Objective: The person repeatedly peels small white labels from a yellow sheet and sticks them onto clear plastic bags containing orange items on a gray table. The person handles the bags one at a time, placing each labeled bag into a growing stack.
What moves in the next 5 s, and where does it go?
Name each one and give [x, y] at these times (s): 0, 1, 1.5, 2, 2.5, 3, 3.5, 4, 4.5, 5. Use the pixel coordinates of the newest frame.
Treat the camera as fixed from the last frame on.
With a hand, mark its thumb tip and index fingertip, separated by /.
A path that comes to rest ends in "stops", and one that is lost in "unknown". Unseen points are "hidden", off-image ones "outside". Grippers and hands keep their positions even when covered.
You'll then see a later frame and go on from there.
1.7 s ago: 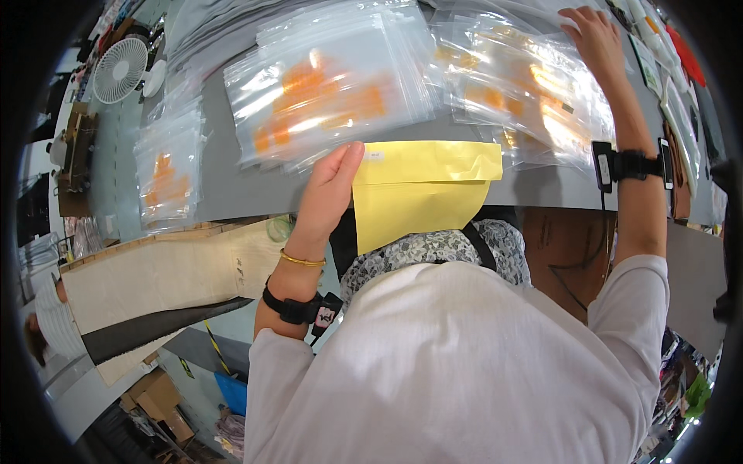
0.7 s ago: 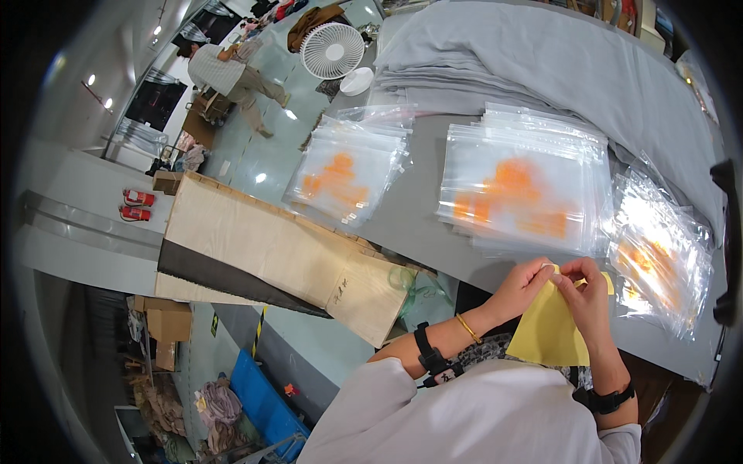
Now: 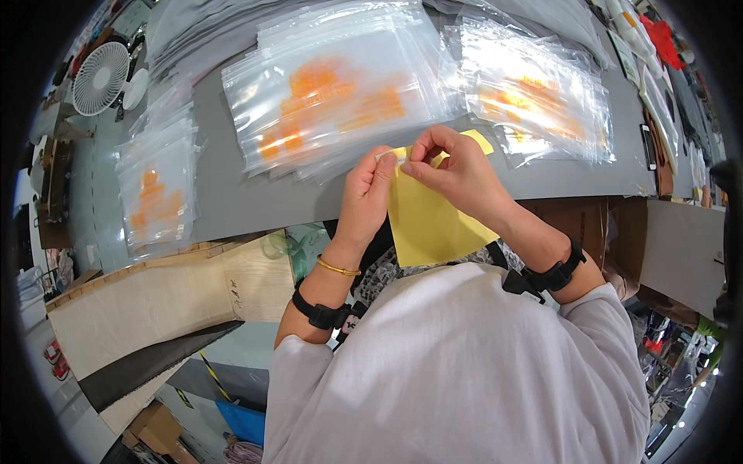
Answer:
yellow label sheet: [439, 206] [451, 200] [443, 200] [445, 191] [447, 192] [445, 191] [446, 195] [447, 195] [445, 195] [487, 170]
clear bag with orange print: [323, 99] [323, 99] [323, 99] [323, 99] [323, 99] [323, 99] [323, 99] [323, 99] [318, 96] [516, 79]
small white label: [402, 162] [412, 159] [403, 150] [401, 115] [396, 115] [400, 117] hidden hidden hidden hidden
left hand: [390, 153]/[401, 162] [392, 159]/[397, 167] [393, 150]/[397, 163] [403, 160]/[394, 154] [397, 163]/[394, 154] [400, 161]/[396, 153] [403, 163]/[402, 153] [409, 167]/[408, 153] [400, 159]/[398, 152] [423, 115]/[430, 113]
right hand: [404, 168]/[413, 161] [424, 151]/[433, 152] [412, 150]/[418, 151] [404, 112]/[410, 113] [401, 109]/[407, 113] [406, 111]/[412, 114] [418, 113]/[425, 96] [353, 44]/[353, 43] [338, 53]/[334, 48] [497, 24]/[505, 19]

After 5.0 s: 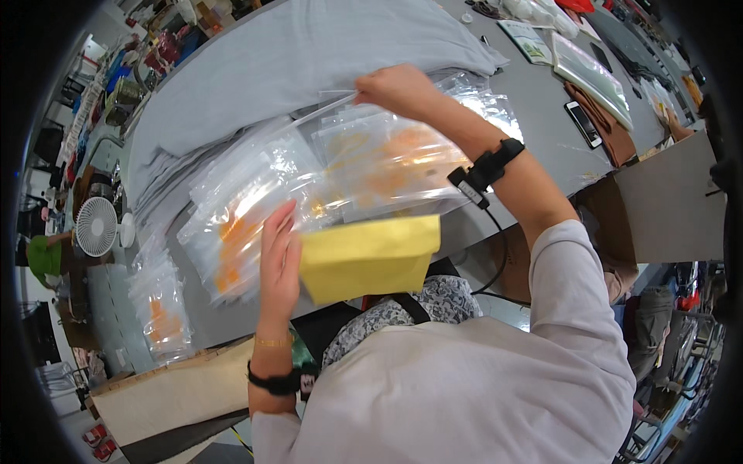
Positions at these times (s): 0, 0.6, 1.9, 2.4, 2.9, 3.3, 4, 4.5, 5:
yellow label sheet: [369, 258] [409, 231] [309, 317] [287, 352] [260, 339] [297, 318] [363, 289] [309, 295] [325, 305]
stack of clear plastic bags: [430, 151] [413, 151] [162, 162] [178, 304] [169, 323] stops
clear bag with orange print: [377, 157] [414, 154] hidden hidden hidden hidden hidden hidden hidden
small white label: hidden hidden hidden hidden hidden [262, 292] [312, 255] [313, 198] [316, 220]
left hand: [295, 238]/[304, 231] [363, 187]/[362, 186] [272, 328]/[282, 317] [272, 368]/[281, 359] [234, 335]/[245, 334] [250, 298]/[269, 294] [314, 262]/[334, 255] [282, 276]/[280, 272] [313, 277]/[311, 269]
right hand: [356, 103]/[364, 92] [451, 124]/[479, 110] [142, 81]/[130, 60] [156, 292]/[152, 274] [230, 333]/[216, 308] [272, 301]/[247, 289] [323, 256]/[315, 253] [310, 207]/[314, 206] [315, 221]/[319, 219]

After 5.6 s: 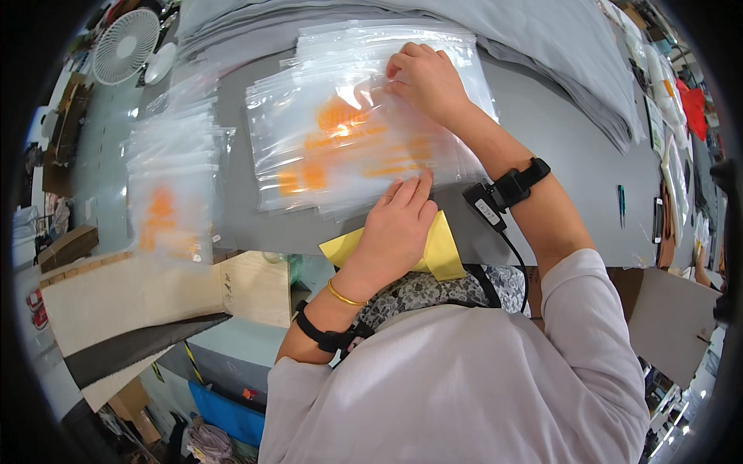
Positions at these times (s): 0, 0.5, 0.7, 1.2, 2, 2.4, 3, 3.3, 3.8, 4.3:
yellow label sheet: [412, 246] [423, 246] [432, 238] [496, 224] [482, 253] [444, 240] [444, 252] [446, 252] [450, 241] [454, 211]
clear bag with orange print: [348, 133] [356, 127] [362, 125] [559, 153] stops
clear bag with orange print: hidden hidden hidden [359, 133] [359, 133] [359, 133] [359, 133] [359, 133] [407, 125] [579, 187]
small white label: [425, 155] [419, 156] [432, 157] [606, 188] [606, 188] [606, 188] [606, 188] [606, 188] hidden hidden
small white label: hidden hidden hidden hidden [451, 202] [433, 157] [436, 175] hidden hidden hidden
left hand: [424, 220]/[422, 210] [410, 201]/[415, 186] [406, 197]/[409, 196] [442, 172]/[450, 174] [445, 202]/[452, 200] [417, 203]/[425, 187] [427, 221]/[427, 209] [432, 222]/[434, 211] [411, 211]/[408, 211] [382, 173]/[390, 166]
right hand: [392, 86]/[396, 73] [389, 71]/[394, 64] [408, 65]/[404, 58] [544, 124]/[546, 112] [460, 203]/[467, 201] [445, 151]/[447, 152] [441, 175]/[447, 167] [422, 105]/[429, 85] [454, 69]/[461, 62] [531, 161]/[529, 165]

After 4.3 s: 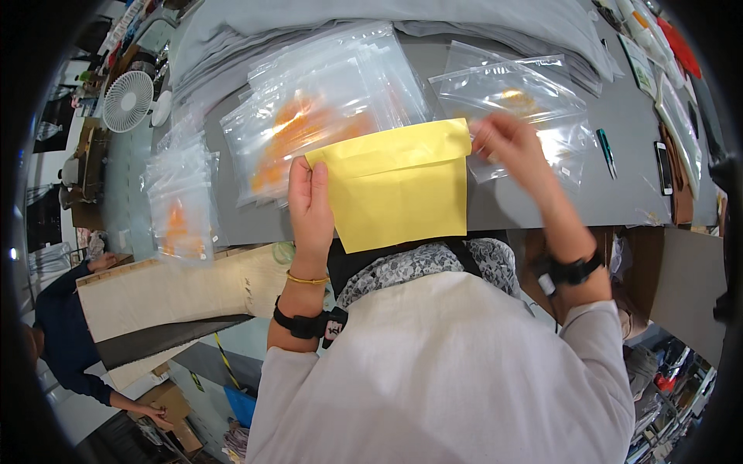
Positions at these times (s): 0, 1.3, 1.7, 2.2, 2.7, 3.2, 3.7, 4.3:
yellow label sheet: [395, 186] [349, 207] [327, 211] [341, 233] [381, 188] [355, 256] [362, 265] [345, 242]
small white label: hidden hidden hidden hidden hidden [367, 181] [371, 191] [378, 127]
left hand: [318, 164]/[327, 157] [302, 179]/[330, 167] [295, 190]/[309, 170] [314, 190]/[336, 183] [278, 220]/[291, 218] [356, 195]/[358, 190] [365, 191]/[373, 198] [355, 189]/[350, 186]
right hand: [473, 122]/[480, 128] [335, 195]/[330, 185] [342, 167]/[357, 152] [300, 156]/[309, 154] [400, 105]/[398, 110] [373, 174]/[371, 164] [386, 196]/[378, 187] [378, 134]/[378, 130]

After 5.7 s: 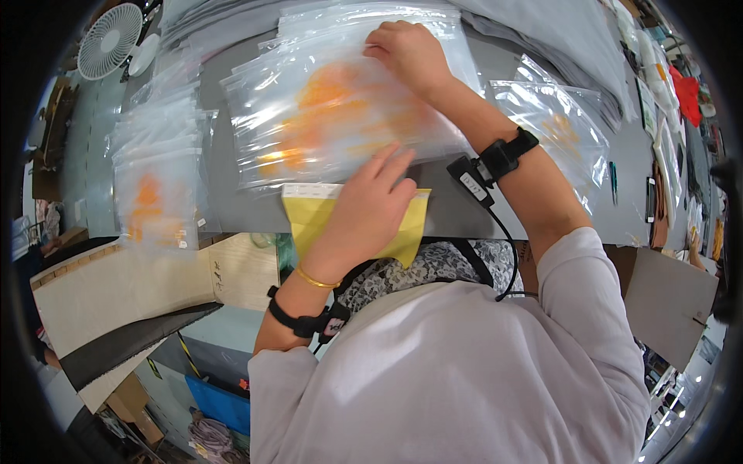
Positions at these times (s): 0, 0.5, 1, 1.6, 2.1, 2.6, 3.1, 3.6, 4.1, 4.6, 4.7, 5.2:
yellow label sheet: [354, 223] [367, 257] [422, 241] [387, 248] [386, 249] [354, 228] [355, 225] [352, 223] [367, 247] [405, 240] [406, 246] [394, 232]
clear bag with orange print: [337, 110] [463, 81] [544, 130] [544, 130] [544, 130] [544, 130] [544, 130] [544, 130] hidden hidden hidden hidden
clear bag with orange print: hidden [338, 108] [338, 108] [338, 108] [338, 108] [338, 108] [338, 108] [337, 104] [512, 103] [544, 127] stops
small white label: hidden [389, 177] [429, 164] [410, 182] [419, 205] [408, 140] [412, 146] hidden hidden hidden hidden hidden
small white label: hidden hidden hidden hidden hidden hidden hidden hidden [371, 173] [426, 161] [424, 167] [458, 142]
left hand: [404, 193]/[404, 189] [366, 179]/[369, 183] [426, 173]/[428, 166] [404, 188]/[408, 174] [391, 182]/[393, 192] [402, 190]/[396, 183] [409, 194]/[404, 185] [410, 192]/[403, 185] [381, 183]/[381, 178] [425, 174]/[428, 170] [423, 179]/[426, 177] [403, 179]/[400, 174]
right hand: [370, 53]/[368, 42] [537, 45]/[538, 44] [439, 172]/[437, 155] [420, 184]/[425, 176] [423, 201]/[432, 195] [412, 138]/[417, 137] [417, 146]/[423, 145] [377, 59]/[384, 48] [557, 66]/[564, 58] [446, 172]/[439, 153] [443, 177]/[436, 161] [459, 144]/[462, 141]

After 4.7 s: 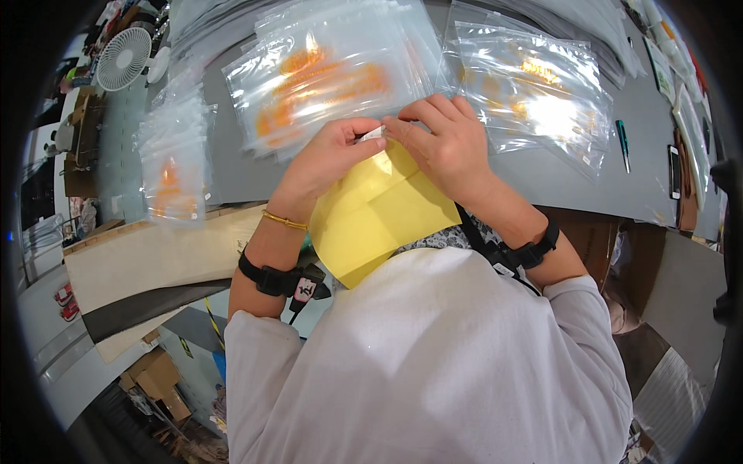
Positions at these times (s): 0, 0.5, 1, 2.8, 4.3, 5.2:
yellow label sheet: [376, 209] [369, 196] [365, 197] [388, 193] [359, 194] [354, 191]
clear bag with orange print: [311, 86] [311, 86] [311, 86] [529, 78] [515, 73] [515, 73]
small white label: [382, 129] [414, 101] [387, 86] hidden hidden hidden
small white label: hidden hidden hidden [385, 111] [384, 92] hidden
left hand: [386, 142]/[395, 141] [373, 145]/[373, 142] [373, 139]/[373, 135] [385, 132]/[391, 124] [385, 142]/[375, 135] [385, 146]/[375, 140]
right hand: [405, 137]/[391, 121] [414, 103]/[418, 100] [394, 80]/[397, 79] [535, 47]/[538, 30] [388, 84]/[392, 83] [338, 26]/[337, 16]

